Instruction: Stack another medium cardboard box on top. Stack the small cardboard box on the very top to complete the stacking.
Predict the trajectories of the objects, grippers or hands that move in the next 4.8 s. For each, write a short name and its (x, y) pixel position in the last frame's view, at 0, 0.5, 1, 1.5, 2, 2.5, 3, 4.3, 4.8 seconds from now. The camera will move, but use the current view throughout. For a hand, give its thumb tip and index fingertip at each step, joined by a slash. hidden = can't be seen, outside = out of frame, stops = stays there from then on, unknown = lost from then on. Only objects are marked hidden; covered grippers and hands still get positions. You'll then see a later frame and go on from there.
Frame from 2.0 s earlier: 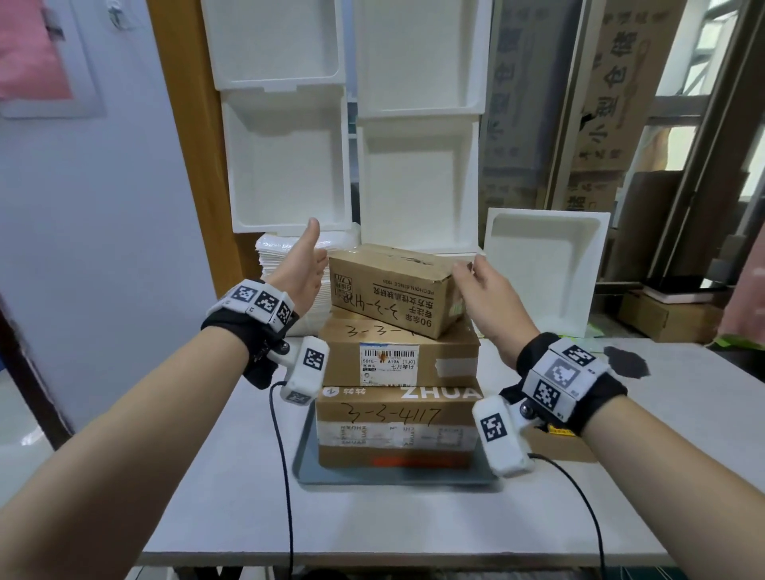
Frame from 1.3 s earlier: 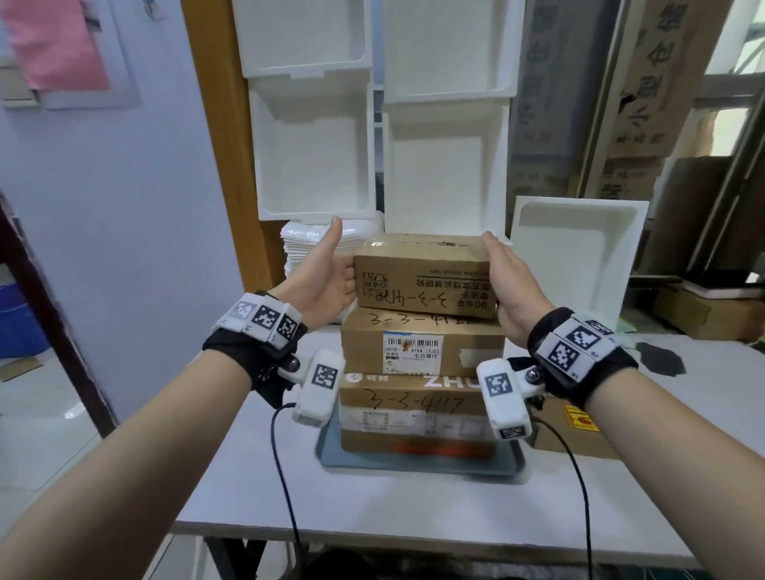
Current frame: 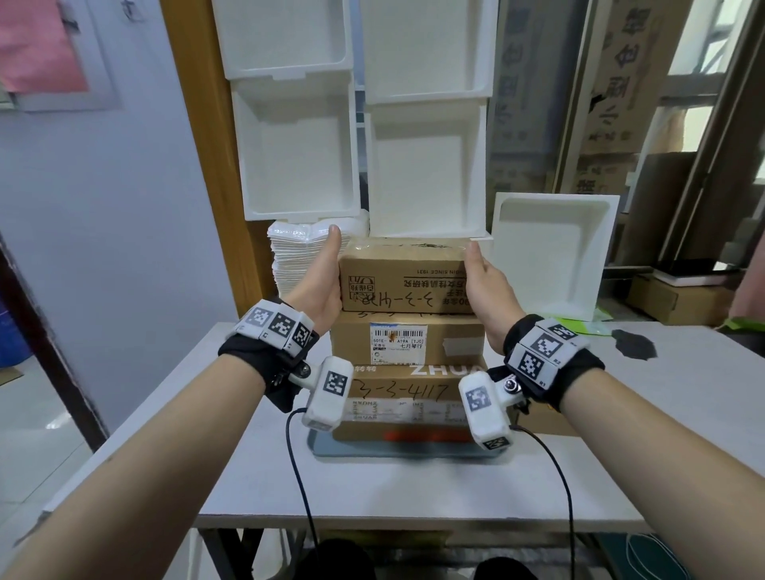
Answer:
small cardboard box with yellow sticker: (547, 420) (547, 420) (547, 420) (547, 420) (547, 420) (547, 420) (547, 420) (581, 366) (580, 284)
left hand: (335, 225)/(380, 252) (335, 229)/(376, 252) (328, 230)/(371, 255) (309, 229)/(341, 266) (299, 181)/(322, 222) (460, 148)/(461, 196) (569, 249)/(552, 275) (550, 315)/(546, 342) (555, 211)/(548, 255)
right hand: (472, 237)/(454, 255) (469, 231)/(453, 260) (464, 241)/(454, 269) (474, 230)/(464, 261) (505, 222)/(495, 244) (584, 221)/(563, 243) (630, 290)/(613, 310) (610, 331)/(599, 350) (619, 242)/(599, 267)

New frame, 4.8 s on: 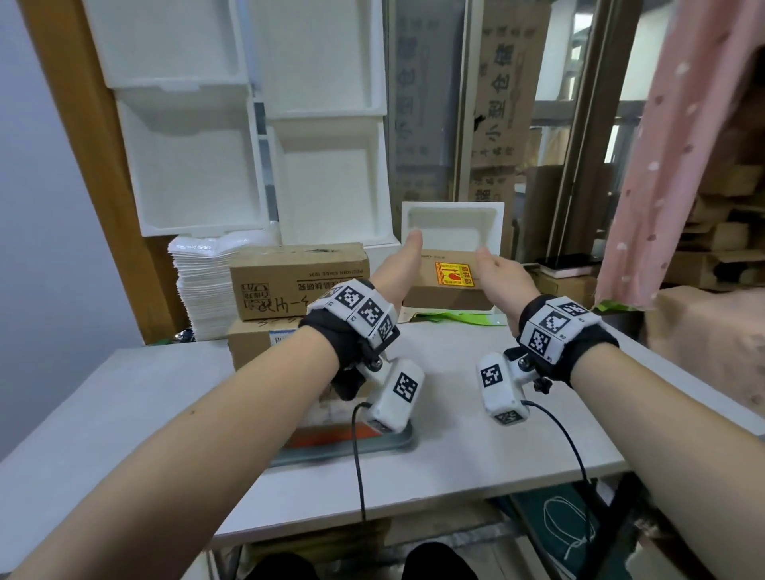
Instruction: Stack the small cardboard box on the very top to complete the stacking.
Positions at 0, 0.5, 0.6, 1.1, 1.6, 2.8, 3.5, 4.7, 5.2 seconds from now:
small cardboard box with yellow sticker: (448, 279) (369, 222) (351, 215) (302, 234) (295, 238) (296, 237) (303, 237) stops
left hand: (422, 217)/(431, 255) (323, 157)/(347, 206) (299, 154)/(316, 196) (249, 175)/(250, 212) (246, 192)/(276, 220) (215, 189)/(238, 225) (219, 255)/(262, 275) (205, 310)/(253, 325) (217, 328)/(266, 334)
right hand: (479, 241)/(473, 264) (403, 180)/(395, 211) (383, 173)/(381, 201) (331, 191)/(347, 220) (322, 206)/(329, 227) (336, 203)/(333, 238) (375, 254)/(364, 287) (394, 296)/(361, 321) (394, 318)/(364, 339)

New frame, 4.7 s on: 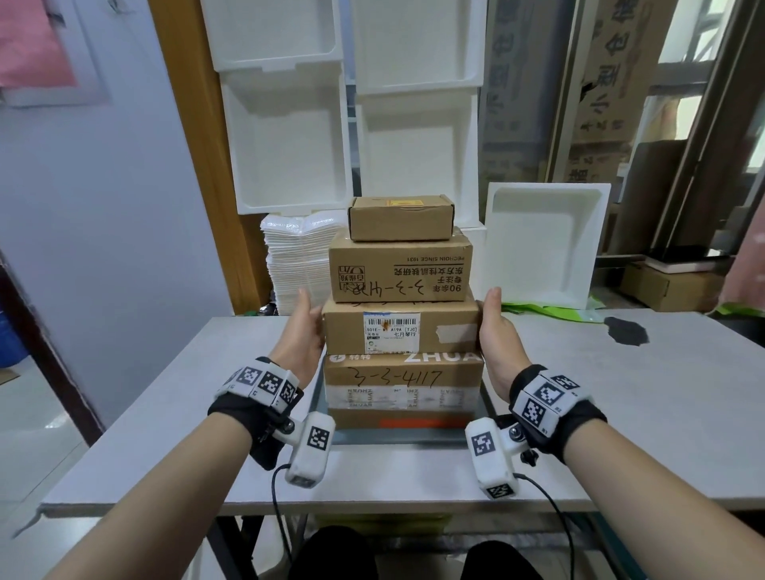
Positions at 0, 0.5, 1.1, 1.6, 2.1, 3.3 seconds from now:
left hand: (303, 287)/(343, 304) (312, 305)/(356, 314) (283, 348)/(306, 364) (286, 361)/(307, 376) (293, 362)/(312, 375) (323, 340)/(335, 356)
right hand: (495, 283)/(452, 308) (491, 308)/(454, 327) (511, 344)/(488, 358) (508, 353)/(485, 373) (504, 360)/(478, 377) (504, 341)/(483, 359)

